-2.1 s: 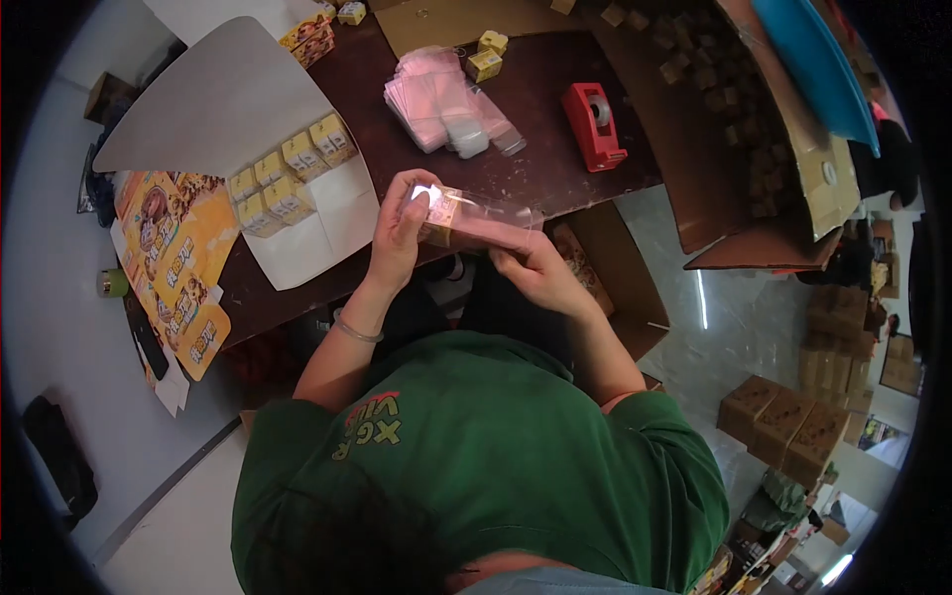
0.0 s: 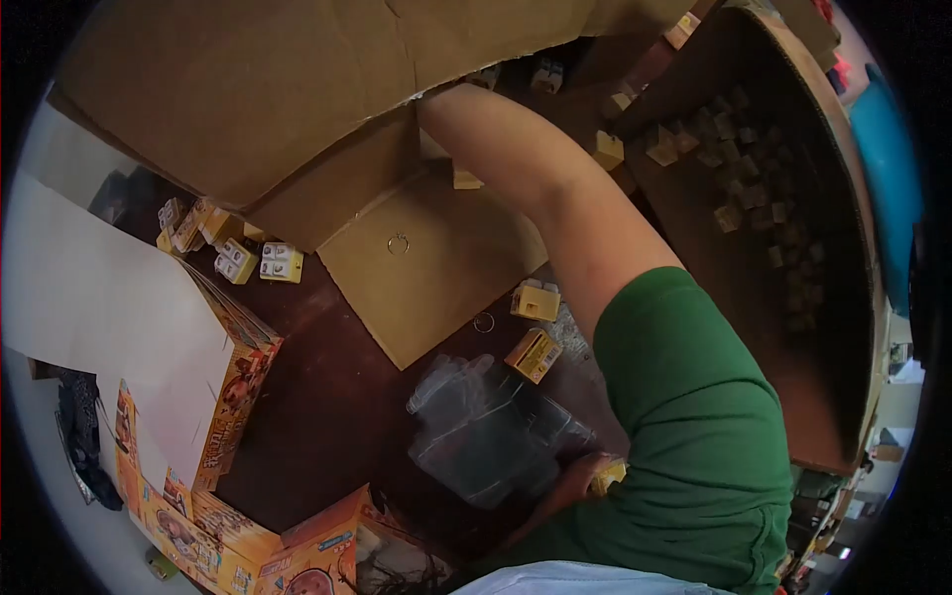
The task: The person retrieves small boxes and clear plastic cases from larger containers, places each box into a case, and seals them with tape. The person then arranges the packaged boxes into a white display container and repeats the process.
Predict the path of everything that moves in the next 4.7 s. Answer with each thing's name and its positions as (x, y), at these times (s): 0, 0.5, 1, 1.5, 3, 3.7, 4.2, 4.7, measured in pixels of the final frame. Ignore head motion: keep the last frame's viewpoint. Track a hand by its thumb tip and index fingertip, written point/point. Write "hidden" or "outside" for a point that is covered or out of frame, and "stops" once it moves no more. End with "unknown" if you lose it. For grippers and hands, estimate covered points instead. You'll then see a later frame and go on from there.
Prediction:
clear plastic case: hidden hidden (622, 477) (596, 513) (581, 541) (575, 559) (572, 544) (609, 535)
small yellow printed box: hidden hidden (609, 479) (589, 516) hidden hidden hidden hidden
yellow and white toy cube: hidden (505, 130) (530, 126) (634, 450) (580, 540) (571, 557) (571, 543) hidden
yellow and white toy cube: hidden (540, 146) (586, 175) stops
right hand: (365, 98)/(353, 63) (457, 83)/(447, 66) (531, 132)/(512, 107) (622, 461)/(625, 440) (591, 539)/(582, 524) (589, 573)/(587, 568) (571, 547)/(575, 526) (611, 547)/(619, 538)

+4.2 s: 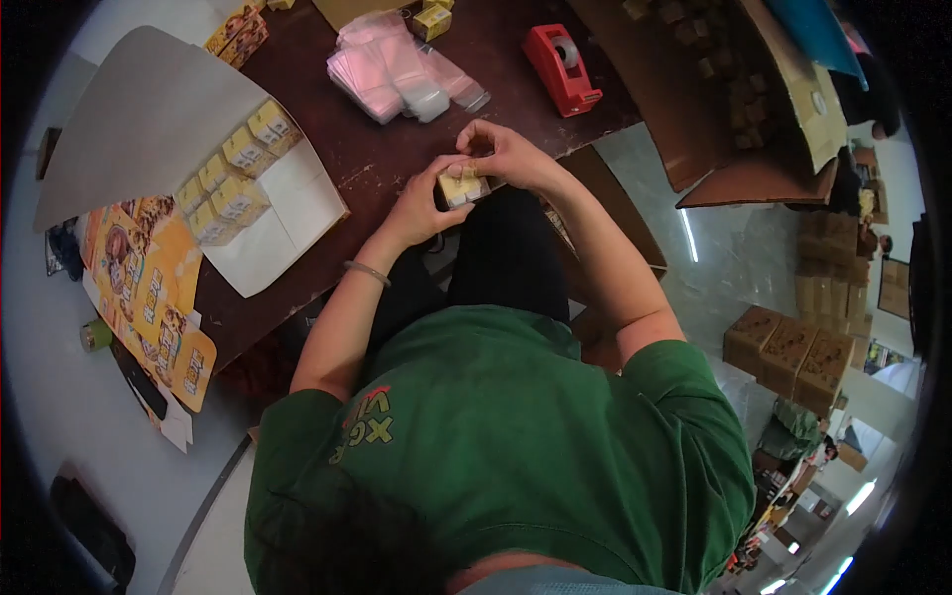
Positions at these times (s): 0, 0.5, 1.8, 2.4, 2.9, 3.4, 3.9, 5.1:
clear plastic case: (461, 186) (490, 163) (537, 127) (530, 117) (548, 114) (547, 118) (475, 176) (266, 176)
yellow and white toy cube: (460, 184) hidden hidden hidden hidden hidden (493, 182) (260, 173)
left hand: (470, 210)/(467, 163) (507, 156)/(502, 119) (550, 113)/(556, 103) (545, 115)/(543, 86) (568, 114)/(570, 97) (560, 108)/(565, 96) (430, 165)/(462, 164) (388, 173)/(398, 130)
right hand: (454, 171)/(461, 156) (501, 182)/(495, 131) (560, 131)/(559, 119) (543, 140)/(570, 83) (603, 92)/(602, 93) (571, 126)/(576, 108) (494, 203)/(498, 149) (411, 149)/(414, 143)

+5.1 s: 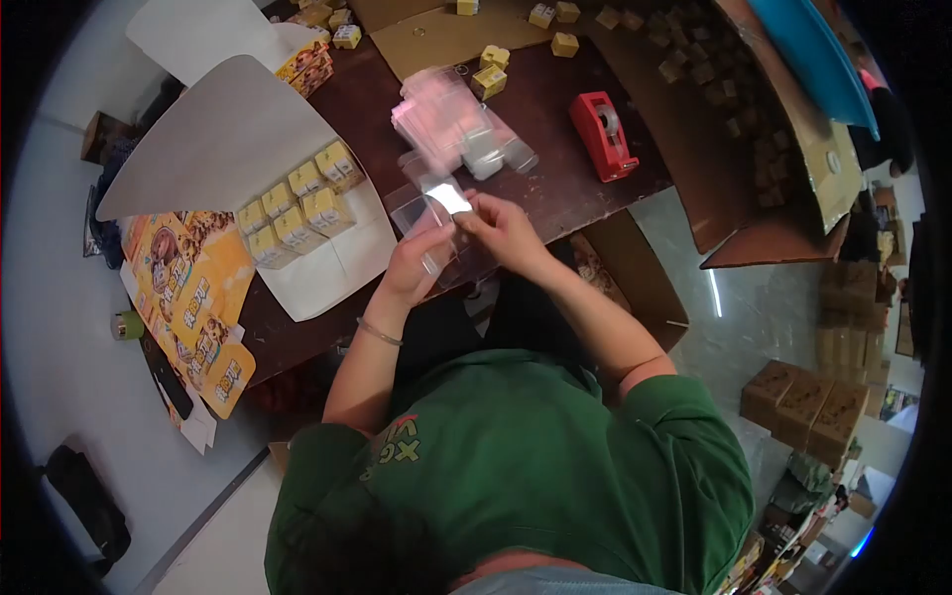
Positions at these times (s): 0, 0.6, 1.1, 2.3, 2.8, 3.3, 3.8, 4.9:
clear plastic case: (428, 213) (504, 280) (503, 316) (492, 329) (492, 329) (494, 324) (493, 322) (492, 236)
left hand: (450, 228)/(458, 188) (513, 298)/(519, 268) (500, 300)/(522, 289) (499, 337)/(491, 302) (497, 336)/(493, 307) (502, 331)/(497, 304) (500, 319)/(493, 298) (469, 197)/(490, 209)
right hand: (469, 206)/(471, 201) (525, 286)/(521, 262) (516, 325)/(509, 313) (500, 322)/(487, 305) (511, 323)/(497, 311) (505, 308)/(498, 296) (503, 316)/(494, 302) (634, 95)/(645, 80)

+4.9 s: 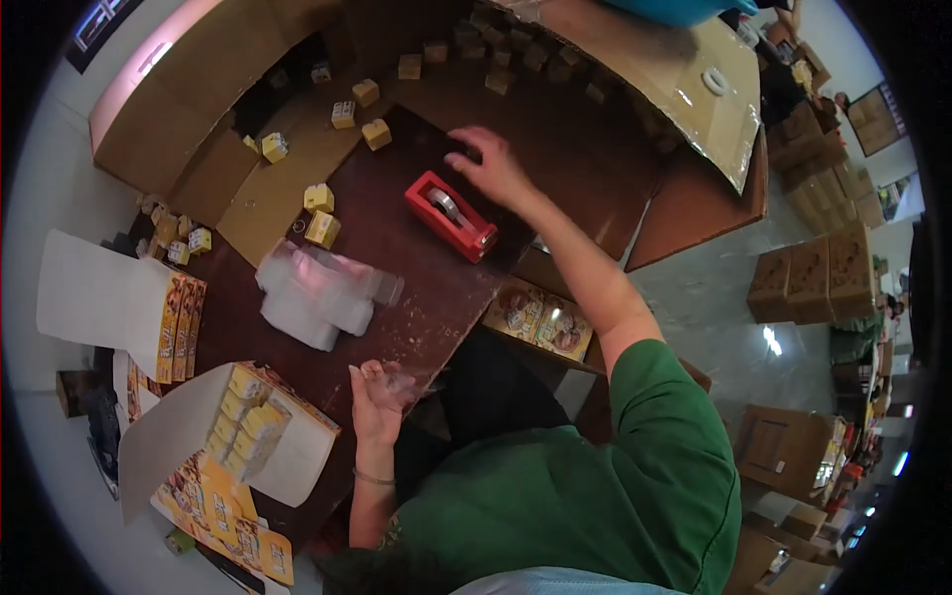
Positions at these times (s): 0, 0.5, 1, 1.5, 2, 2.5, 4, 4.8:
clear plastic case: (390, 390) (419, 374) (362, 349) (348, 399) (360, 415) (366, 425) (394, 406) (419, 399)
small yellow printed box: (498, 82) (469, 82) (432, 343) (349, 463) (357, 459) (365, 471) (409, 440) (439, 423)
left hand: (353, 368)/(376, 366) (372, 355)/(388, 343) (326, 347)/(345, 330) (300, 412)/(307, 389) (321, 428)/(322, 412) (321, 414)/(336, 401) (347, 411)/(363, 392) (375, 406)/(386, 386)
right hand: (454, 160)/(458, 133) (464, 86)/(473, 64) (460, 321)/(427, 266) (387, 424)/(364, 371) (400, 419)/(385, 398) (416, 431)/(376, 404) (439, 417)/(420, 377) (465, 403)/(457, 385)

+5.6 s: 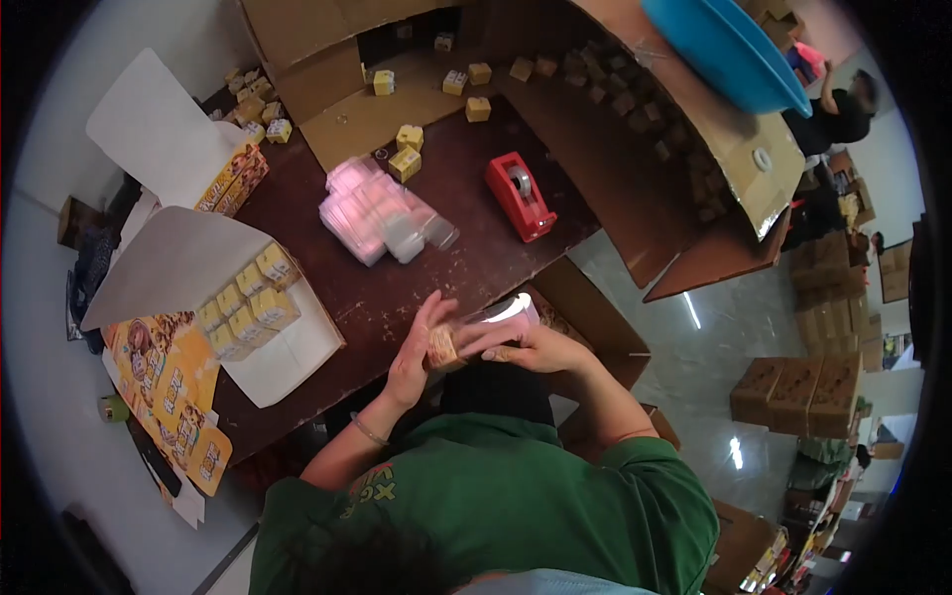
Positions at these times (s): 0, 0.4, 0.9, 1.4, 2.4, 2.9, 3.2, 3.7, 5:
clear plastic case: (473, 333) (427, 286) (431, 288) (435, 295) (429, 299) (430, 309) (431, 315) (432, 317) (517, 238)
small yellow printed box: (442, 347) (425, 286) (427, 288) (431, 296) hidden hidden hidden hidden hidden
yellow and white toy cube: (454, 82) (454, 82) (444, 120) (471, 251) (426, 296) (428, 308) (429, 314) (430, 314) (515, 235)
left hand: (430, 333)/(441, 298) (435, 302)/(413, 271) (433, 305)/(415, 269) (439, 316)/(423, 281) (414, 296)/(420, 270) (419, 292)/(427, 274) (414, 295)/(426, 277) (438, 333)/(430, 296) (524, 238)/(525, 217)
right hand: (484, 369)/(461, 358) (451, 110)/(448, 89) (441, 132)/(447, 99) (470, 276)/(473, 228) (434, 283)/(430, 277) (428, 311)/(419, 290) (431, 304)/(429, 294) (424, 303)/(425, 293) (538, 211)/(543, 210)

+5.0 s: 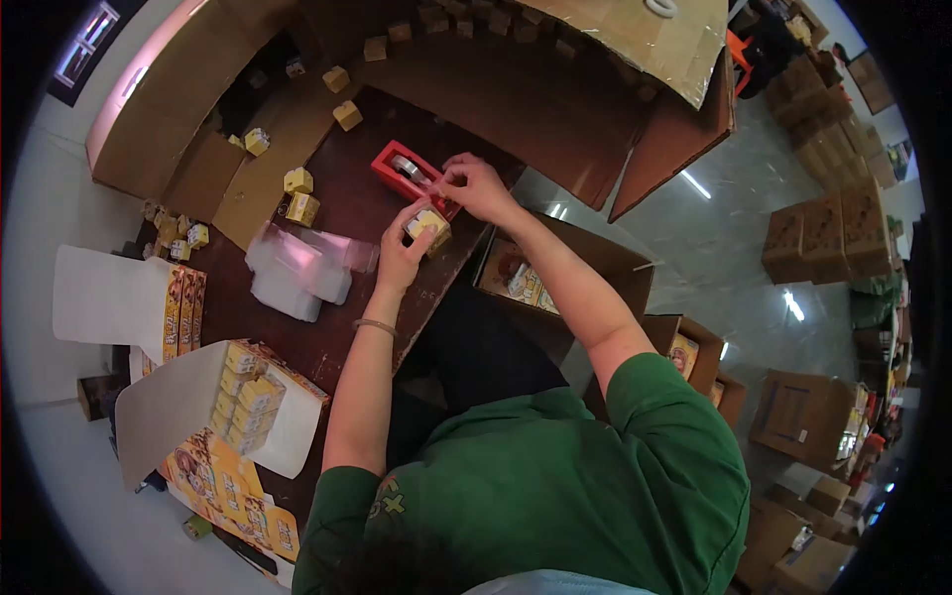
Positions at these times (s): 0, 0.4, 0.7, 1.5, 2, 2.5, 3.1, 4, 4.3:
clear plastic case: (427, 229) (427, 230) (414, 259) (413, 259) (427, 230) (422, 227) (377, 315) (258, 379) (258, 379)
yellow and white toy cube: (425, 226) (426, 228) (411, 257) hidden hidden hidden (389, 312) (252, 381) (252, 381)
clear plastic case: hidden hidden hidden hidden hidden hidden hidden (260, 281) (268, 245)
left hand: (432, 227)/(427, 203) (429, 228)/(423, 204) (412, 254)/(406, 231) (390, 253)/(379, 226) (427, 229)/(427, 208) (419, 225)/(419, 207) (349, 340)/(361, 328) (325, 421)/(313, 415) (318, 378)/(294, 352)
right hand: (438, 189)/(445, 184) (460, 209)/(462, 213) (464, 231)/(464, 235) (418, 277)/(407, 225) (447, 187)/(451, 181) (442, 240)/(440, 224) (391, 337)/(373, 299) (268, 317)/(263, 272) (291, 262)/(298, 254)

